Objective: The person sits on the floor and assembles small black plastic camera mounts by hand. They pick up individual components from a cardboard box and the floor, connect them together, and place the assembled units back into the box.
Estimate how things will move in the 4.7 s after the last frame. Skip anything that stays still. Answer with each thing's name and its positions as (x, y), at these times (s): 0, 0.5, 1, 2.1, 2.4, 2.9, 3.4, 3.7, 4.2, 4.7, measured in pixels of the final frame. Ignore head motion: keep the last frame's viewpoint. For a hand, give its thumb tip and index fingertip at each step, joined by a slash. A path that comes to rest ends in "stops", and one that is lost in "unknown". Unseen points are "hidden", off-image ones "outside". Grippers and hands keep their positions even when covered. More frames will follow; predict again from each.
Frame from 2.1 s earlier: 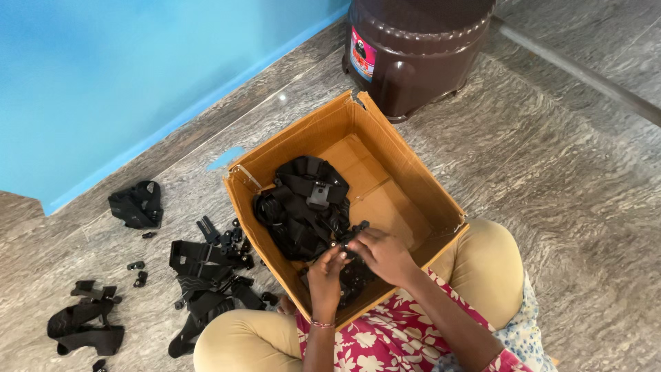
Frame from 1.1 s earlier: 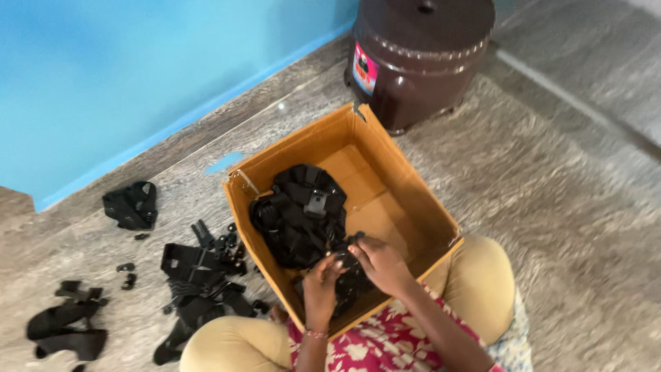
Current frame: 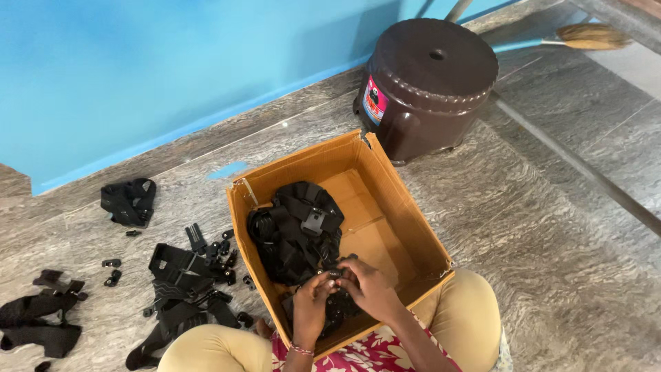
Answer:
right hand: (340, 281)/(342, 269) (346, 267)/(347, 263) (339, 277)/(342, 267) (341, 269)/(347, 271) (339, 278)/(341, 269) (338, 280)/(340, 267) (342, 271)/(347, 278) (335, 283)/(338, 266) (341, 275)/(344, 267) (343, 272)/(346, 267)

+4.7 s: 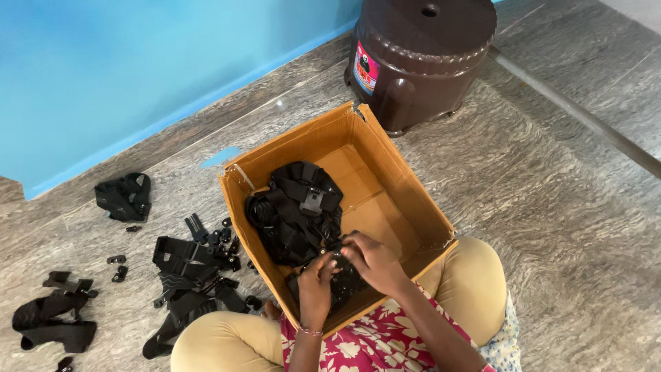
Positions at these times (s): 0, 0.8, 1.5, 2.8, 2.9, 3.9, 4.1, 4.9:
small black plastic camera mount: (339, 252) (343, 245) (358, 264) (337, 249) stops
left hand: (332, 263)/(331, 254) (333, 259)/(332, 250) (352, 271)/(351, 248) (336, 263)/(327, 244) (337, 265)/(329, 245) (338, 264)/(335, 253) stops

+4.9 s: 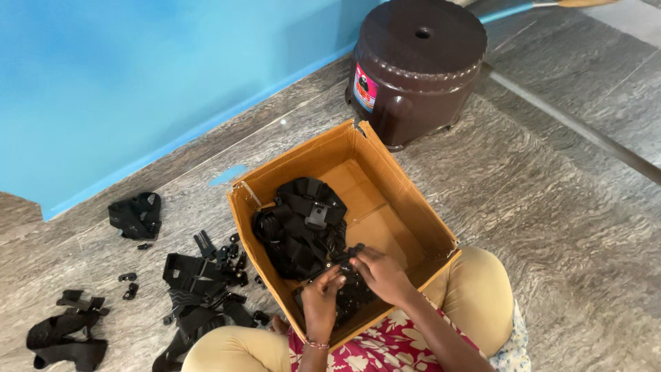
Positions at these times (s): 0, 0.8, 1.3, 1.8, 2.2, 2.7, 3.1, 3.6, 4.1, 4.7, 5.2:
right hand: (352, 261)/(356, 259) (349, 263)/(357, 264) (347, 276)/(348, 260) (347, 271)/(350, 261) (348, 273)/(350, 262) (354, 261)/(353, 258) (351, 262)/(353, 260) (355, 257)/(358, 259) (352, 260)/(352, 252) (349, 275)/(350, 261) (349, 268)/(352, 264)

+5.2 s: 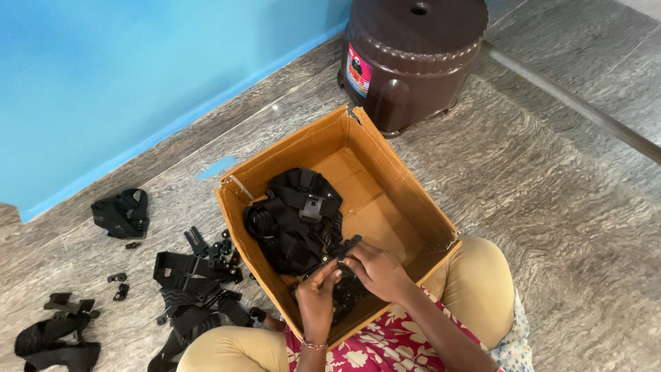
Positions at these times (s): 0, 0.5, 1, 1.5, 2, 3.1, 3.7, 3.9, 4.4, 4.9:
right hand: (348, 262)/(351, 259) (346, 266)/(349, 255) (347, 268)/(347, 253) (349, 255)/(353, 253) (345, 268)/(346, 251) (344, 268)/(345, 254) (348, 255)/(355, 255) (344, 270)/(346, 254) (348, 264)/(351, 259) (346, 277)/(345, 259)

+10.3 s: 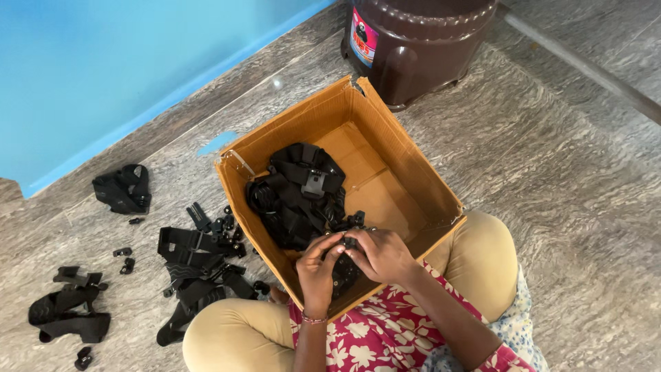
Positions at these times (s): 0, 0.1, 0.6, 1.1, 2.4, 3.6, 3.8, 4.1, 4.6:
small black plastic camera mount: (350, 240) (350, 240) (349, 239) (349, 241) (347, 243) (347, 219) (348, 218) (352, 223) (351, 229)
left hand: (342, 248)/(340, 236) (343, 248)/(342, 237) (339, 250)/(334, 234) (340, 250)/(334, 236) (339, 251)/(336, 238) (345, 229)/(343, 219) (347, 232)/(346, 221) (350, 236)/(350, 224) (344, 237)/(344, 227)
right hand: (348, 252)/(349, 234) (349, 252)/(351, 235) (346, 252)/(348, 235) (348, 252)/(349, 236) (348, 253)/(348, 236) (354, 228)/(350, 212) (354, 225)/(351, 211) (359, 229)/(358, 216) (361, 228)/(358, 217)

